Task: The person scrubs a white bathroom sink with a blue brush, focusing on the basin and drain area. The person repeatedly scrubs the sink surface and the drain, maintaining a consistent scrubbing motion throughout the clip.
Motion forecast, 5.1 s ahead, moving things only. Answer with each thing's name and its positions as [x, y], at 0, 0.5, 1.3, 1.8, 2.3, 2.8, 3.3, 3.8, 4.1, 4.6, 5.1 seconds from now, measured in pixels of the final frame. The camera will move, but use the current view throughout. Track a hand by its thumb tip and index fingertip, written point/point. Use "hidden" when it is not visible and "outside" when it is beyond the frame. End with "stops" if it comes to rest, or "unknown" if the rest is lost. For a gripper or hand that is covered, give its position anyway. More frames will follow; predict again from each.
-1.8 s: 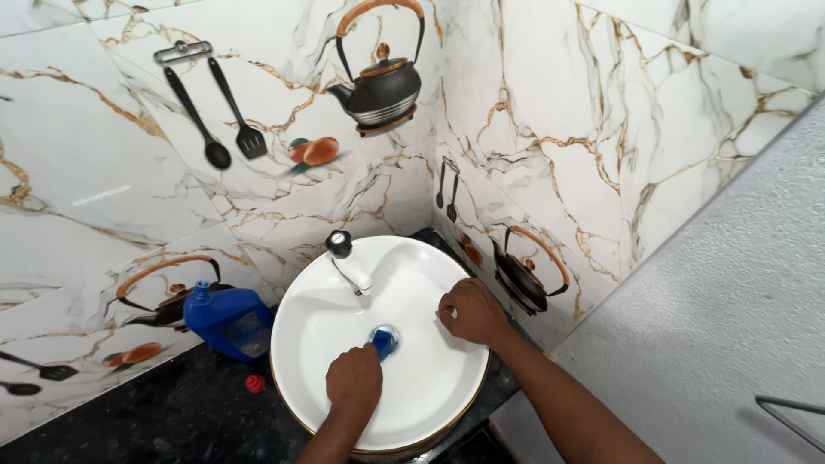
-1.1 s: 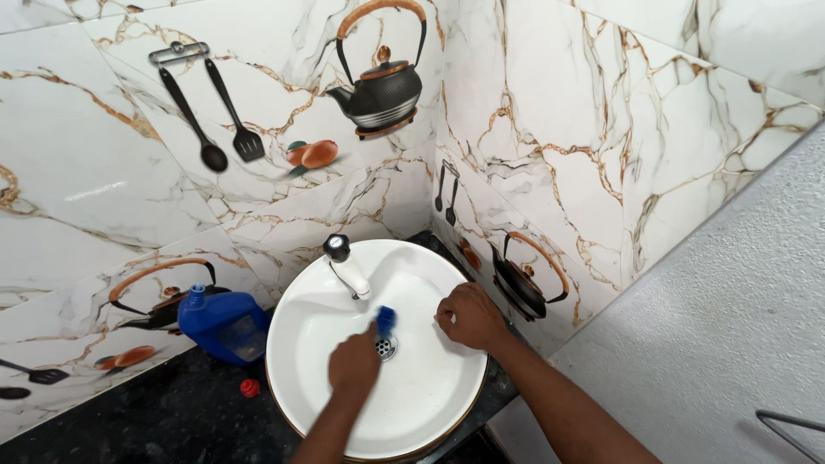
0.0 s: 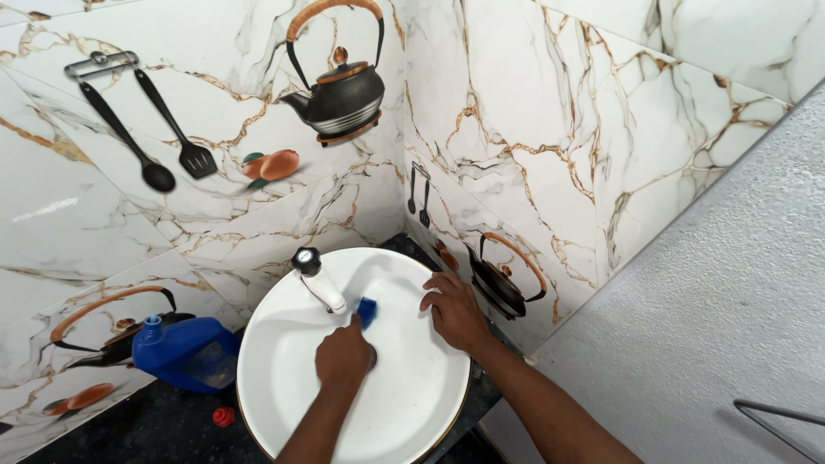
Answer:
blue scrub brush: [365, 314] [379, 307] [402, 303] [388, 300] [391, 319] [414, 307] [391, 322] [396, 297] [429, 327] [342, 353] [313, 362]
left hand: [353, 341]/[353, 315] [367, 331]/[368, 309] [385, 330]/[391, 300] [372, 325]/[376, 299] [372, 340]/[378, 316] [399, 333]/[401, 306] [377, 350]/[377, 320] [389, 322]/[384, 300] [417, 355]/[419, 327] [334, 383]/[332, 365] [305, 378]/[304, 382]
right hand: [436, 307]/[426, 311] [439, 305]/[427, 307] [450, 287]/[444, 272] [451, 289]/[443, 274] [450, 289]/[442, 275] [452, 288]/[445, 272] [454, 287]/[446, 273] [454, 292]/[446, 278] [453, 294]/[447, 279] [454, 292]/[448, 278] [439, 349]/[425, 351]

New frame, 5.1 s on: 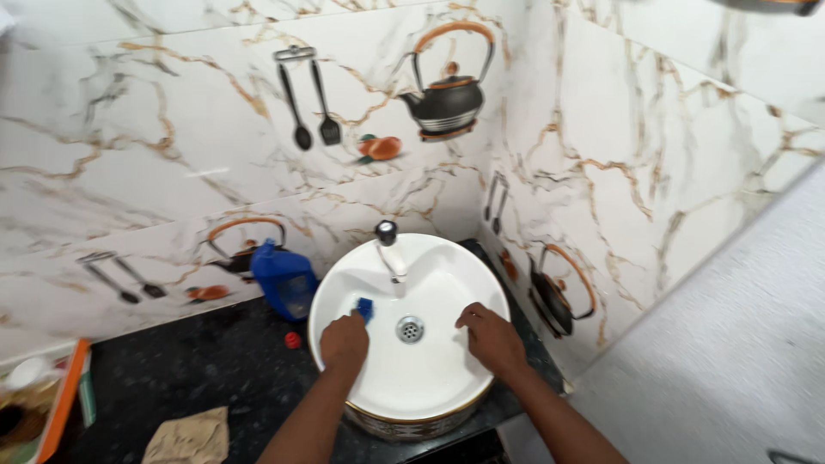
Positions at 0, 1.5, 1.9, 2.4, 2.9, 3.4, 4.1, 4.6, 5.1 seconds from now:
blue scrub brush: [363, 312] [431, 320] [427, 320] [387, 331] [394, 318] [402, 323] [407, 325] [403, 322] [365, 353]
left hand: [354, 322]/[352, 326] [365, 452]/[362, 410] outside/[349, 441] outside/[338, 445] [350, 376]/[352, 366] [350, 342]/[348, 321] [344, 344]/[344, 327] [300, 337]/[311, 302] [297, 337]/[295, 300]
right hand: [473, 330]/[460, 327] [442, 333]/[444, 324] [438, 332]/[441, 324] [396, 336]/[395, 329] [404, 327]/[404, 319] [413, 328]/[410, 322] [419, 326]/[417, 324] [412, 324]/[416, 319] [379, 352]/[378, 349]

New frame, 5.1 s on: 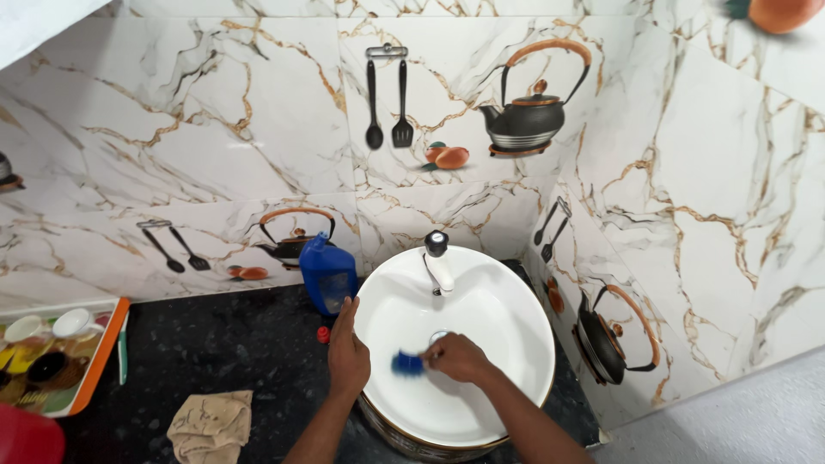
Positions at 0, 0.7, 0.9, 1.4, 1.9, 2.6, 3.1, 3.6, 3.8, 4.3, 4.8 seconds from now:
blue scrub brush: [412, 363] [402, 311] [384, 336] [387, 350] [377, 329] [407, 367] [389, 315] [439, 315] [480, 309] [443, 330] [475, 333]
left hand: [352, 335]/[356, 298] [351, 331]/[350, 297] [350, 332]/[350, 298] [351, 330]/[349, 295] [345, 328]/[349, 296] [348, 326]/[353, 298] [347, 323]/[355, 297] [349, 325]/[358, 299] [351, 326]/[359, 300] [380, 336]/[401, 314] [394, 345]/[406, 320]
right hand: [428, 366]/[426, 362] [413, 315]/[411, 309] [396, 338]/[392, 331] [398, 354]/[394, 344] [388, 333]/[387, 330] [419, 374]/[419, 363] [396, 323]/[400, 316] [445, 324]/[447, 317] [485, 318]/[490, 312] [450, 340]/[454, 333] [481, 339]/[485, 336]

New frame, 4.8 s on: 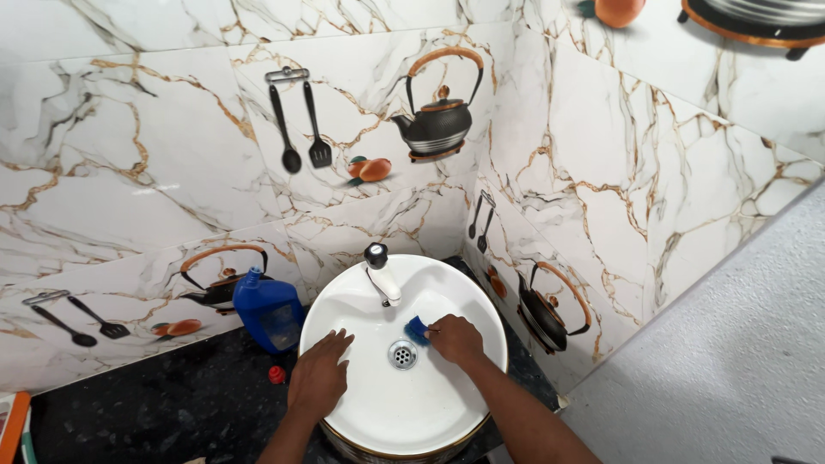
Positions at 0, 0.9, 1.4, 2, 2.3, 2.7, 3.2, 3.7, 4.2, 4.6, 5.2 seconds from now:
blue scrub brush: [420, 331] [392, 354] [398, 352] [396, 344] [408, 343] [404, 360] [396, 350] [394, 354] [397, 356] [391, 347] [400, 344]
right hand: [426, 335]/[430, 331] [403, 361]/[402, 353] [412, 354]/[415, 353] [405, 353]/[406, 343] [412, 351]/[414, 342] [411, 368]/[409, 357] [403, 356]/[404, 346] [403, 359]/[401, 348] [407, 362]/[405, 352] [399, 356]/[399, 350] [408, 352]/[403, 340]

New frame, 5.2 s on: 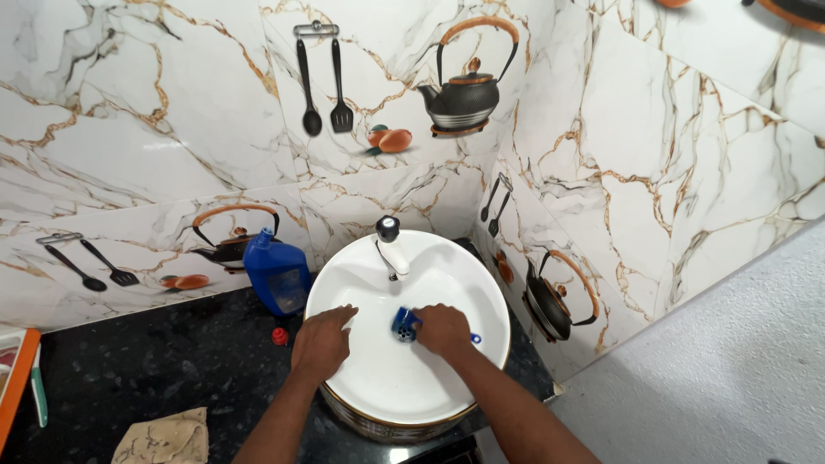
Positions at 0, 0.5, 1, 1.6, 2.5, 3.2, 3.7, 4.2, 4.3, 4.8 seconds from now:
blue scrub brush: [410, 321] [409, 325] [400, 326] [407, 333] [409, 324] [425, 327] [398, 361] [403, 364] [403, 378] [400, 339]
left hand: [343, 333]/[353, 311] [344, 333]/[354, 310] [345, 331]/[355, 310] [344, 330]/[355, 310] [349, 330]/[360, 313] [348, 326]/[358, 311] [346, 325]/[355, 310] [346, 327]/[355, 311] [343, 326]/[352, 311] [324, 324]/[338, 299]
right hand: [417, 329]/[413, 317] [415, 335]/[417, 332] [406, 334]/[412, 325] [417, 341]/[420, 331] [415, 334]/[418, 323] [424, 335]/[429, 330] [409, 367]/[410, 354] [414, 368]/[414, 357] [415, 383]/[410, 370] [405, 346]/[404, 337]

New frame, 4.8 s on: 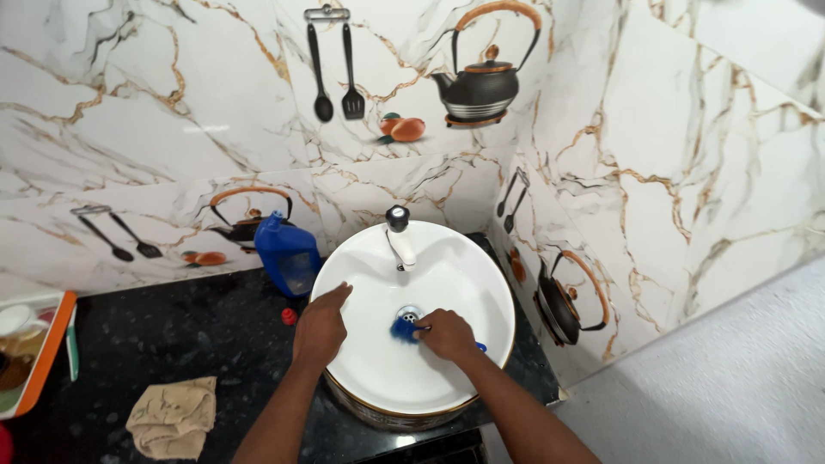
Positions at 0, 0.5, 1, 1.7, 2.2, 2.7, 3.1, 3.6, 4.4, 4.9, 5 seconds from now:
blue scrub brush: [409, 330] [390, 318] [369, 338] [379, 285] [349, 289] [386, 307] [391, 351] [402, 378] [429, 337] [458, 327] [451, 332]
left hand: [333, 310]/[349, 287] [330, 314]/[350, 286] [327, 312]/[344, 278] [315, 304]/[316, 271] [311, 304]/[313, 271] [314, 303]/[316, 269] [314, 303]/[316, 269] [316, 305]/[318, 271] [327, 310]/[330, 276] [364, 311]/[370, 288] [403, 334]/[401, 306]
right hand: [413, 337]/[413, 329] [397, 330]/[396, 319] [381, 340]/[380, 328] [380, 296]/[384, 288] [354, 299]/[359, 289] [387, 321]/[391, 311] [402, 354]/[399, 339] [413, 380]/[409, 367] [438, 346]/[437, 333] [460, 325]/[469, 300] [458, 326]/[473, 307]

